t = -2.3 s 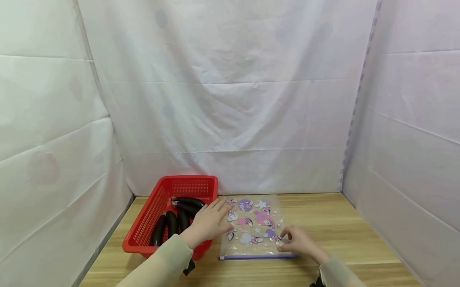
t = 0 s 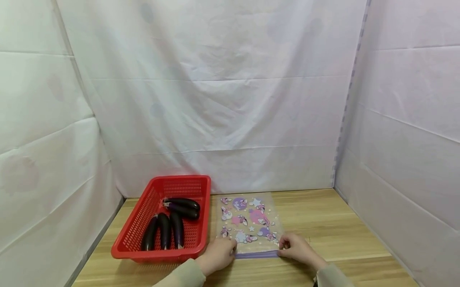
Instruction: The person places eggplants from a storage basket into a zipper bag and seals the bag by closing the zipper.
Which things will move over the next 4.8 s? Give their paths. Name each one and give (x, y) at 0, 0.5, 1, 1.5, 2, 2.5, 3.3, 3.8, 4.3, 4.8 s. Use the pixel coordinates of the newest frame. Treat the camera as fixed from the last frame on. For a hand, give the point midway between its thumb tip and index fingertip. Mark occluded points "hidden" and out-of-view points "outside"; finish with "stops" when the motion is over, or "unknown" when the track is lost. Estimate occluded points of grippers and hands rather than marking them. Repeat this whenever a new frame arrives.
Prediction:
left hand: (233, 257) (234, 254) (234, 246) (234, 246) (235, 248) (237, 251) (213, 215) (196, 197) (185, 197) (182, 203)
right hand: (280, 253) (280, 254) (282, 247) (281, 240) stops

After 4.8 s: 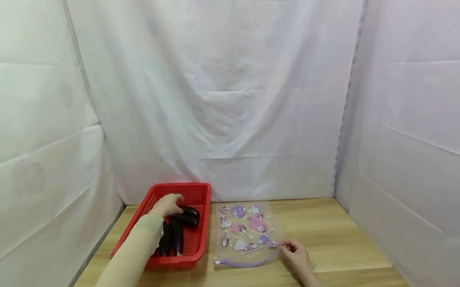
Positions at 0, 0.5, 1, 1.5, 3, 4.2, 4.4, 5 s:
dark purple eggplant: (184, 218) (184, 218) (184, 218) (184, 218) (185, 219) (175, 217) (173, 216) (170, 211)
left hand: (182, 209) (183, 214) (183, 216) (182, 220) (185, 222) (187, 215) (185, 215) (181, 213)

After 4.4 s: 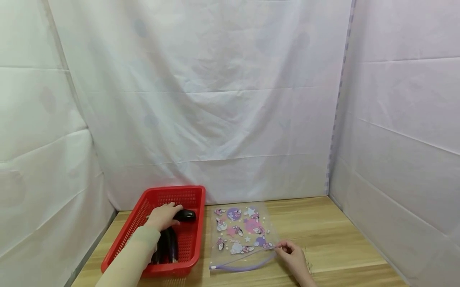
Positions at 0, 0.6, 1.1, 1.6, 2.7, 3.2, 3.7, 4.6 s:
dark purple eggplant: (167, 221) (164, 216) (171, 215) (176, 213) (185, 213) (191, 214) (198, 216) (210, 225)
left hand: (180, 219) (176, 218) (177, 218) (179, 216) (187, 217) (193, 219) (199, 222) (211, 232)

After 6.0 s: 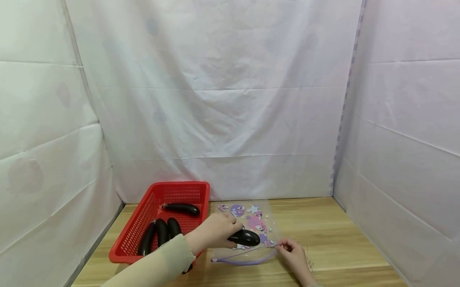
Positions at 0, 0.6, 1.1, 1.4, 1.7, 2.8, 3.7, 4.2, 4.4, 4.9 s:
dark purple eggplant: (239, 236) (250, 250) (250, 255) (248, 255) (247, 256) (251, 256) (258, 256) stops
left hand: (237, 241) (247, 255) (248, 261) (247, 263) (246, 263) (249, 266) (257, 263) (259, 261) stops

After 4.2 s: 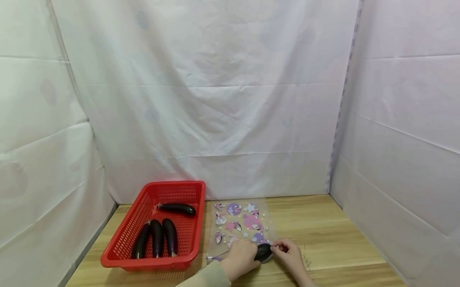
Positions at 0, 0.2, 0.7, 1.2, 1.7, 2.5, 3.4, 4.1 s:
dark purple eggplant: (256, 256) (256, 256) (257, 255) (257, 256) (256, 256) (259, 258) (262, 256) (265, 248)
left hand: (256, 262) (258, 262) (260, 261) (255, 263) (251, 275) outside (264, 284) (266, 274)

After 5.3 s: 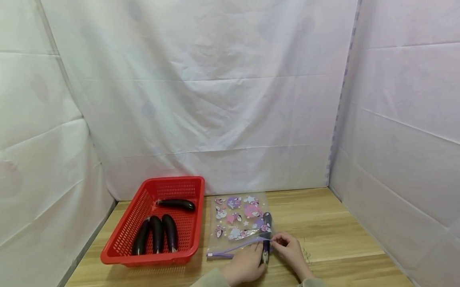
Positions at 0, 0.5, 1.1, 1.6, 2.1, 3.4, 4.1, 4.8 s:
dark purple eggplant: (267, 233) (266, 225) (265, 218) stops
left hand: (265, 257) (267, 250) (268, 247) unknown

